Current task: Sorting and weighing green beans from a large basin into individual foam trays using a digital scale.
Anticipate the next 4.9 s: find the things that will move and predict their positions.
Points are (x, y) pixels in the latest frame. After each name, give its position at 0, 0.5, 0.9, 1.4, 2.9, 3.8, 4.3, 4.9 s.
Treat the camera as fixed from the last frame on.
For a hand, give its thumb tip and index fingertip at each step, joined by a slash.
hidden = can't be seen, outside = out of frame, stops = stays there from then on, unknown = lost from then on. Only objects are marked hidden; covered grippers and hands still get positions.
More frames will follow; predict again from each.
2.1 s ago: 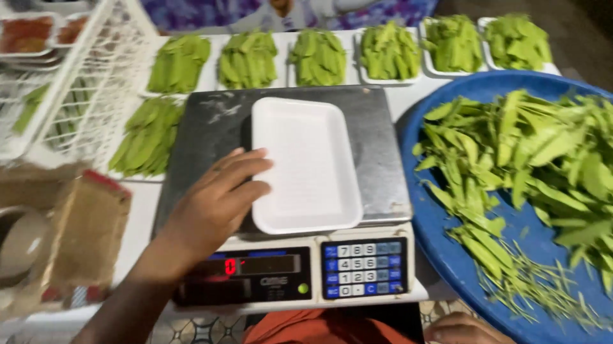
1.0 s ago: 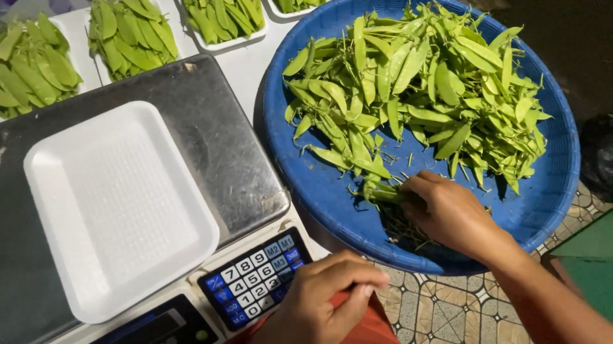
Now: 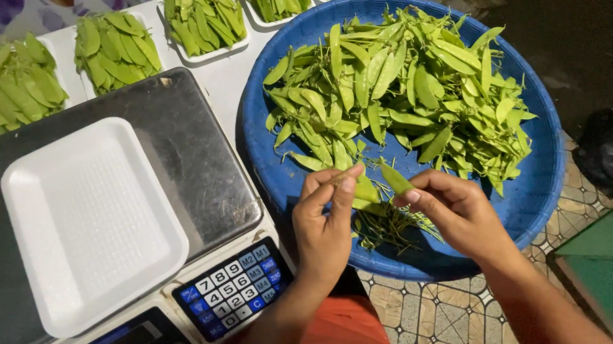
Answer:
bunch of green pea pods: (393, 182) (372, 199) (337, 207) (301, 200) (356, 219) (314, 206) (320, 202) (331, 219)
left hand: (350, 182)/(359, 168) (326, 180)/(355, 191) (312, 182)/(337, 194) (327, 187)/(328, 197) (358, 193)/(377, 211) (303, 182)/(337, 177) (328, 189)/(338, 168) (321, 184)/(336, 173)
right hand: (408, 194)/(398, 198) (392, 207)/(389, 203) (369, 189)/(359, 184) (369, 180)/(366, 174) (368, 207)/(370, 195) (356, 205)/(355, 187) (376, 167)/(360, 168) (352, 177)/(333, 172)

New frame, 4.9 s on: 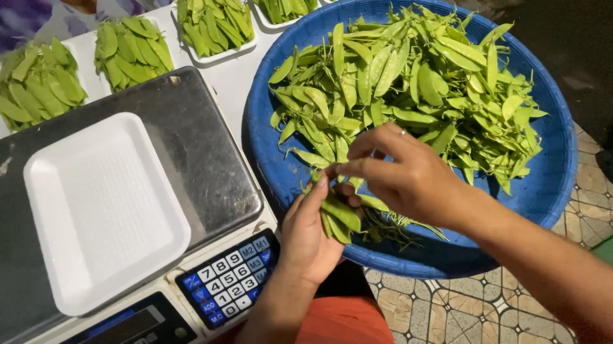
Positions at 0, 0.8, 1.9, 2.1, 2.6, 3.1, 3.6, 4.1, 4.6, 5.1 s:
bunch of green pea pods: (334, 212) (304, 200) (299, 197) (320, 203) (304, 210) (293, 212) (292, 210) (311, 202) (307, 206) (315, 201)
left hand: (324, 178)/(340, 168) (303, 175)/(314, 180) (319, 184)/(308, 172) (334, 196)/(338, 176) (324, 199)/(326, 186) (300, 199)/(309, 181) (304, 198)/(311, 184) (339, 197)/(335, 180) (323, 192)/(321, 171) (296, 179)/(312, 161)
right hand: (355, 170)/(336, 165) (375, 168)/(367, 168) (383, 206)/(380, 200) (362, 213)/(348, 207) (543, 245)/(554, 285) (509, 304)/(527, 330) (338, 161)/(333, 160) (344, 173)/(342, 178) (338, 173)/(342, 153) (355, 162)/(350, 162)

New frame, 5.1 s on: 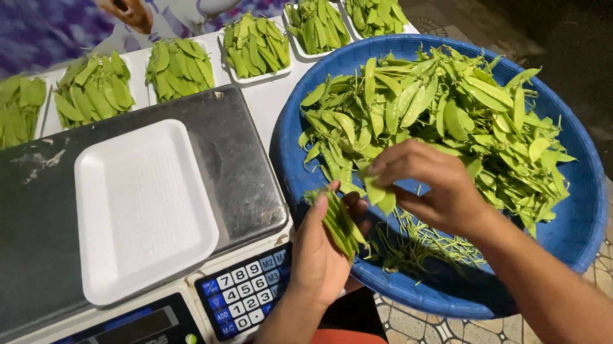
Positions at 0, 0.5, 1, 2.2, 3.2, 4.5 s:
left hand: (321, 197)/(337, 182) (343, 209)/(335, 182) (336, 200)/(329, 182) (344, 203)/(332, 182) (357, 210)/(338, 185) (352, 215)/(337, 190)
right hand: (382, 186)/(377, 185) (354, 192)/(348, 177) (374, 179)/(378, 171) (385, 189)/(384, 194) (404, 185)/(396, 181) (358, 180)/(351, 174)

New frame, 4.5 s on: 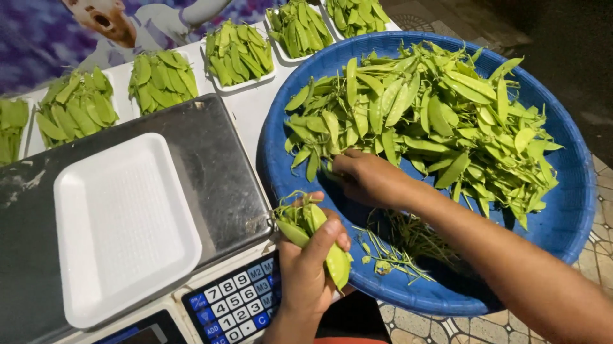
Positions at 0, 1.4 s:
left hand: (337, 222)/(321, 197) (349, 223)/(334, 199)
right hand: (346, 184)/(339, 179) (366, 219)/(364, 235)

